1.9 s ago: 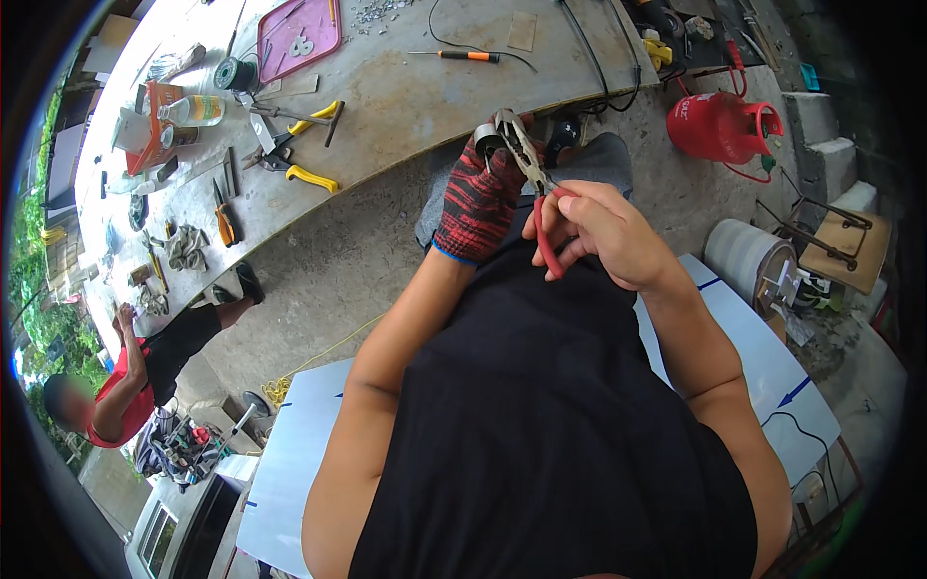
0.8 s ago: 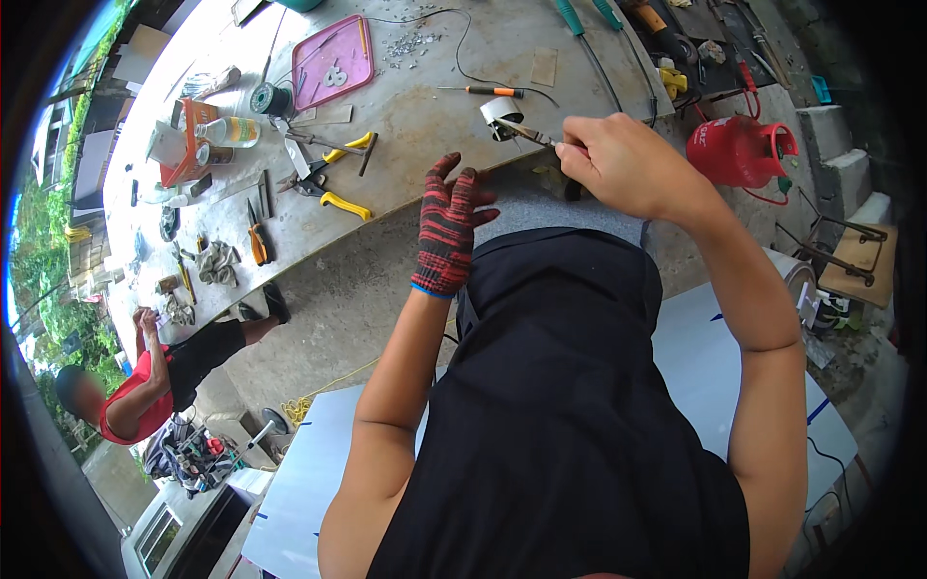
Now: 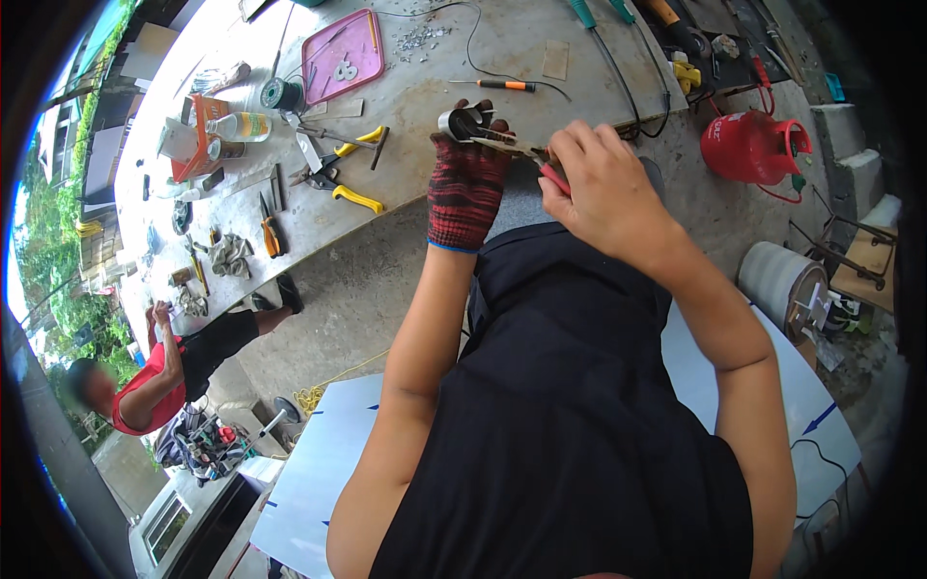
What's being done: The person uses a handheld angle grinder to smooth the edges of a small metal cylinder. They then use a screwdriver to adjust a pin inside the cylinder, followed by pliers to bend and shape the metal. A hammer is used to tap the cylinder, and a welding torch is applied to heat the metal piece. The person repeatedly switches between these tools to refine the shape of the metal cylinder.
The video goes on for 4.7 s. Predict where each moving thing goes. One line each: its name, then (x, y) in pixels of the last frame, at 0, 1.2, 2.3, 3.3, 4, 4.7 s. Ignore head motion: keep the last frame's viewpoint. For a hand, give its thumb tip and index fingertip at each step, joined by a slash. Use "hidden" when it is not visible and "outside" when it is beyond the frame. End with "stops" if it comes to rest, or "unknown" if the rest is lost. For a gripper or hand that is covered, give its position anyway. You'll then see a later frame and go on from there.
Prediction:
curved metal cylinder piece with pins: (466, 123) (524, 121) (494, 119) (491, 121) (474, 133) (426, 137)
red-handled pliers: (533, 156) (557, 197) (511, 163) (493, 160) (474, 170) (438, 175)
left hand: (432, 133)/(468, 106) (471, 125)/(535, 88) (520, 164)/(539, 166) (512, 168)/(514, 173) (492, 175)/(487, 172) (457, 178)/(478, 188)
right hand: (550, 179)/(562, 161) (587, 194)/(543, 199) (550, 157)/(512, 176) (585, 150)/(562, 180) (590, 117)/(577, 141) (521, 81)/(529, 84)

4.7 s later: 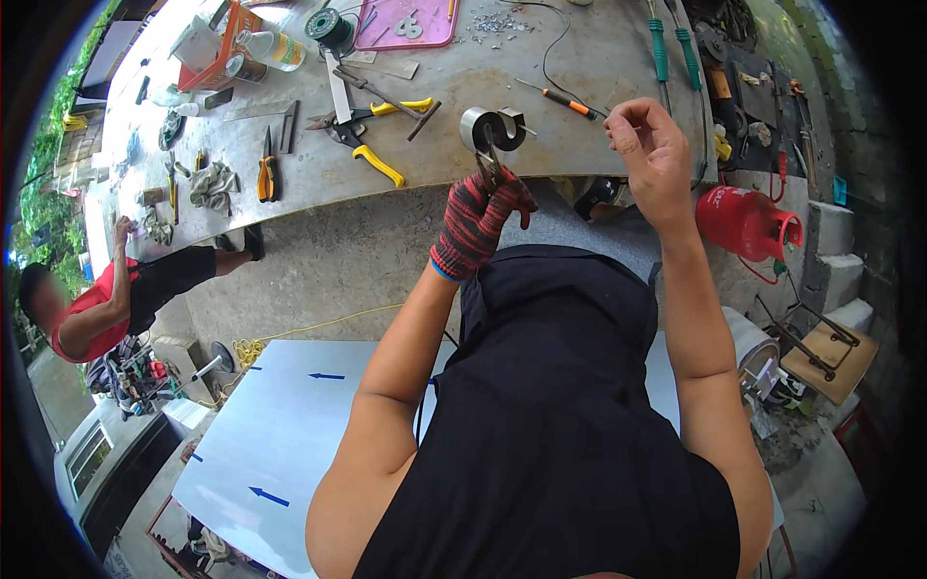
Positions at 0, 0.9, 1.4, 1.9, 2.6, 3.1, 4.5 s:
curved metal cylinder piece with pins: (491, 130) (439, 135) (425, 135) (430, 128) (511, 123) (547, 129) (613, 107)
red-handled pliers: (491, 174) (445, 175) (431, 175) (436, 167) (504, 169) (527, 172) (532, 123)
left hand: (513, 184)/(523, 199) (467, 180)/(471, 191) (452, 177)/(457, 187) (456, 170)/(455, 178) (519, 183)/(509, 174) (541, 190)/(529, 186) (510, 123)/(524, 98)
right hand: (613, 117)/(613, 121) (534, 53)/(535, 50) (506, 42)/(502, 38) (507, 42)/(511, 39) (541, 153)/(531, 120) (582, 168)/(580, 152) (629, 134)/(695, 88)

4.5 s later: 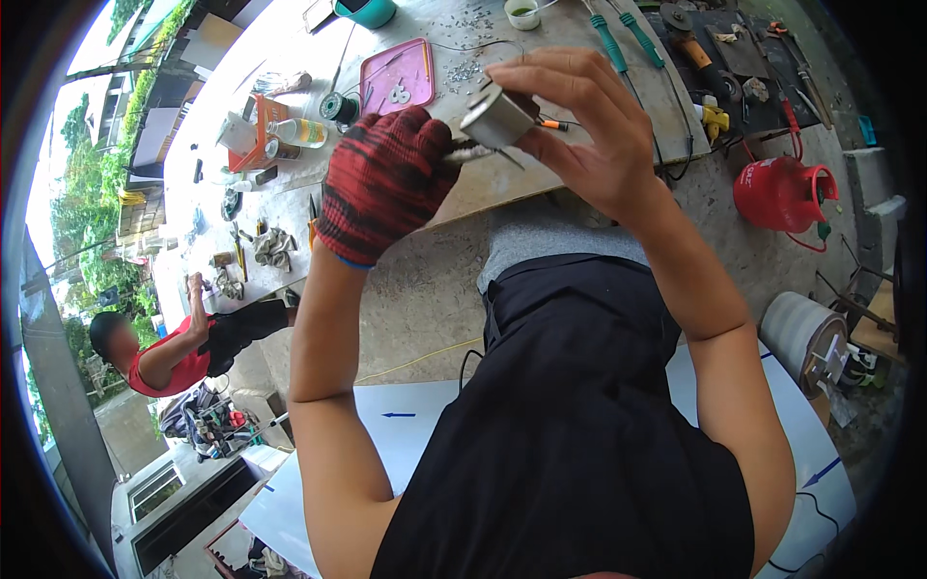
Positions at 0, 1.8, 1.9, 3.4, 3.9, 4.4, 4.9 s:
curved metal cylinder piece with pins: (497, 116) (505, 137) (506, 138) (432, 136) (437, 128) (448, 113) (458, 118)
red-handled pliers: (461, 151) (493, 178) (494, 179) (437, 171) (443, 164) (453, 150) (463, 155)
thin flat metal strip: (543, 6) hidden hidden (535, 9) (555, 4) (560, 38) (546, 96)
left hand: (446, 156)/(445, 134) (509, 189)/(499, 176) (510, 190)/(499, 177) (459, 176)/(456, 182) (461, 169)/(461, 176) (475, 161)/(473, 167) (483, 166)/(479, 172)
right hand: (504, 132)/(495, 75) (516, 157)/(499, 102) (517, 158)/(500, 102) (539, 2)/(547, 3) outside (609, 34)/(601, 28) (584, 104)/(575, 85)

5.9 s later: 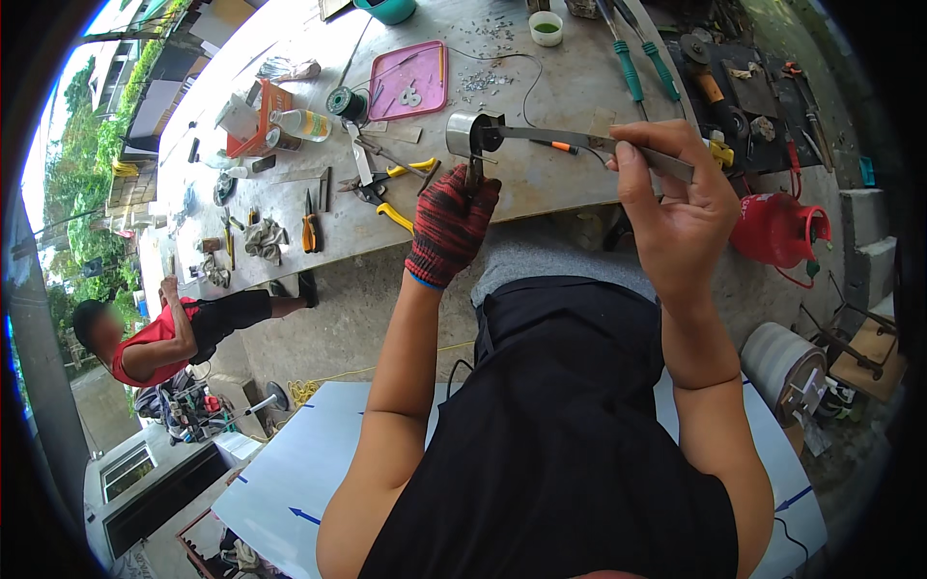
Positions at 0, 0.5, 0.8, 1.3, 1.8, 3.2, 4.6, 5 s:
curved metal cylinder piece with pins: (474, 135) (456, 139) (461, 120) (504, 66) (537, 43) (510, 80) (507, 115) (510, 115)
red-handled pliers: (474, 175) (458, 177) (461, 159) (506, 97) (542, 65) (511, 124) (500, 160) (503, 161)
thin flat metal strip: (594, 142) (580, 13) (554, 30) (564, 26) stops
dark soldering iron with bent tip: (776, 101) (776, 101) (776, 101) (776, 101) (765, 83) (643, 150) (617, 194) (617, 198)
left hand: (493, 187)/(484, 194) (479, 184)/(475, 192) (486, 164)/(482, 172) (533, 109)/(531, 119) (567, 81)/(565, 97) (531, 132)/(524, 145) (513, 171)/(498, 177) (517, 173)/(503, 178)
right hand: (627, 147)/(623, 129) (583, 12)/(584, 12) (558, 21)/(564, 22) (658, 12)/(663, 3) (769, 99)/(778, 95) (672, 227)/(685, 194) (642, 270)/(654, 240) (639, 270)/(656, 238)

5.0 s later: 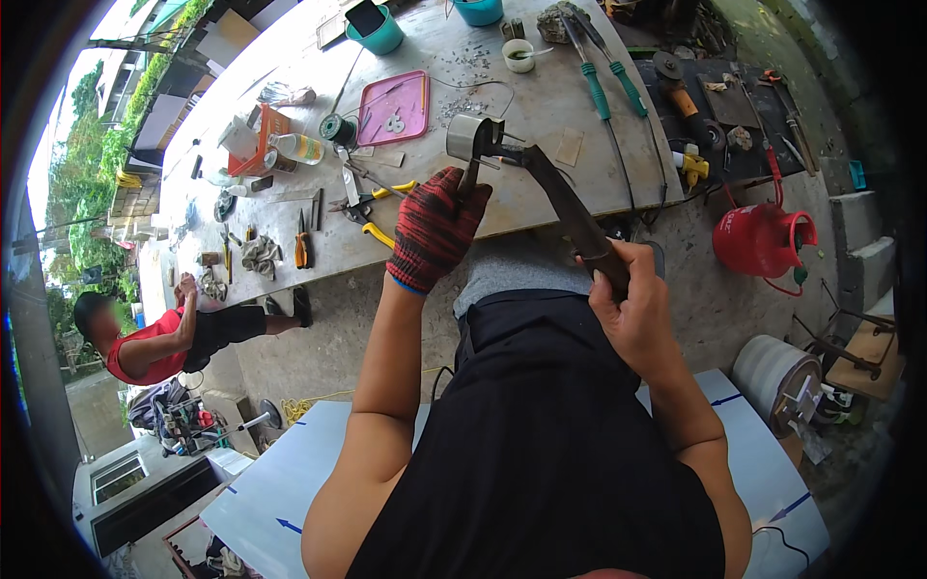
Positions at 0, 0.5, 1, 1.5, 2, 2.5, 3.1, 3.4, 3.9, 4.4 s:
curved metal cylinder piece with pins: (474, 138) (475, 140) (474, 144) (463, 146) (461, 149) stops
dark soldering iron with bent tip: (569, 207) (566, 213) (561, 218) stops
left hand: (480, 190)/(469, 195) (485, 194)/(475, 199) (489, 200)/(486, 208) (483, 201)/(476, 209) (481, 204)/(476, 210) (480, 201)/(476, 211) (483, 211)/(475, 219) (482, 207)/(475, 216) stops
right hand: (593, 274)/(607, 242) (591, 276)/(604, 245) (585, 277)/(600, 249) (585, 282)/(600, 254) (581, 292)/(596, 260) (582, 288)/(596, 256) (596, 281)/(605, 253) (597, 284)/(609, 255) (591, 285)/(606, 256) (590, 290)/(604, 259)

